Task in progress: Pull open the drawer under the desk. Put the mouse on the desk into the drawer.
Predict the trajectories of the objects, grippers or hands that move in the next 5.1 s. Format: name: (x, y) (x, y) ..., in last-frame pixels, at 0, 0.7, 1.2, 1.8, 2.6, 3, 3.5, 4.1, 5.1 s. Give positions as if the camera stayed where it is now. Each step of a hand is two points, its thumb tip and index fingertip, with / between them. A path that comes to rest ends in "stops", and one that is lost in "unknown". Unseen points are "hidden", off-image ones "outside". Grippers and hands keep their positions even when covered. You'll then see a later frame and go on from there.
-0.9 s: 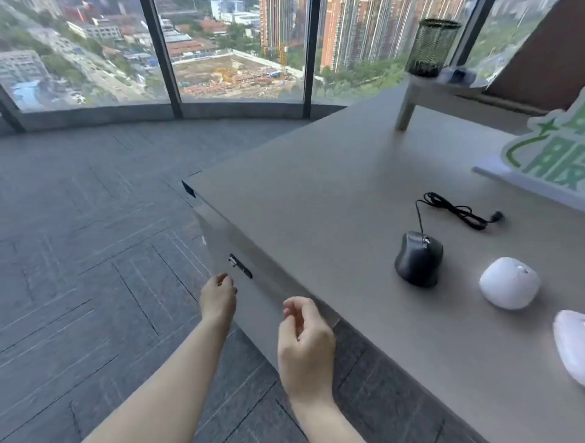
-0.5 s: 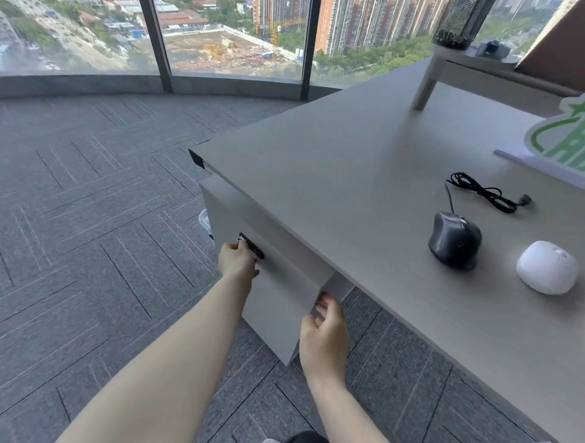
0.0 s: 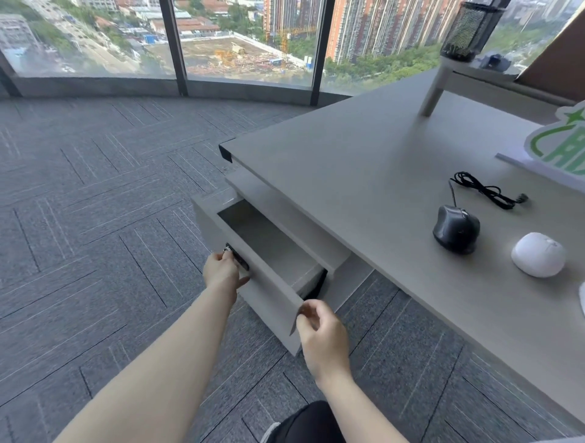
gray desk drawer: (261, 251) (203, 309) (215, 299) stops
black wired mouse: (456, 229) (456, 229) (456, 229) (469, 225) (291, 113) (197, 243) (212, 281) (207, 292) (207, 292)
white wireless mouse: (538, 255) (538, 255) (538, 255) (528, 245) (378, 186) (249, 259) hidden hidden hidden
white wireless mouse: (582, 298) (582, 298) (582, 298) (582, 298) (582, 298) (582, 298) (582, 298) (582, 298) (416, 202)
left hand: (230, 255)/(233, 256) (95, 341)/(106, 337) (229, 251)/(230, 233) (487, 238)/(466, 208) (312, 135)/(289, 75) (208, 251)/(194, 230) (223, 283)/(209, 273) (504, 259)/(496, 237) (427, 214)/(403, 172)
right hand: (300, 316)/(295, 308) outside (395, 299)/(385, 269) (506, 242)/(512, 238) (361, 194)/(377, 145) (242, 270)/(248, 244) (246, 288)/(254, 262) outside outside

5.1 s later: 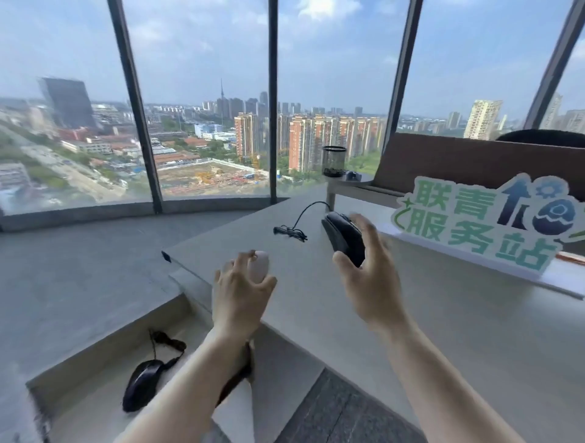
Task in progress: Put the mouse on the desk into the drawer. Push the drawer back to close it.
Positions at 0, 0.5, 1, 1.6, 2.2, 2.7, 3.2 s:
gray desk drawer: (128, 379) (128, 379) (128, 379) (128, 379) (143, 385) (187, 341) (212, 323)
white wireless mouse: (257, 269) (67, 363) (47, 392) outside outside outside hidden
black wired mouse: (345, 237) (132, 338) (128, 384) (84, 416) (84, 416) (84, 416) hidden
left hand: (269, 276)/(256, 252) (91, 376)/(83, 359) (105, 423)/(89, 404) outside (62, 430)/(73, 407) (168, 361)/(171, 341) (211, 335)/(206, 317)
right hand: (339, 249)/(349, 211) (144, 353)/(153, 319) (145, 406)/(164, 365) outside outside (193, 388)/(228, 364) (235, 347)/(255, 347)

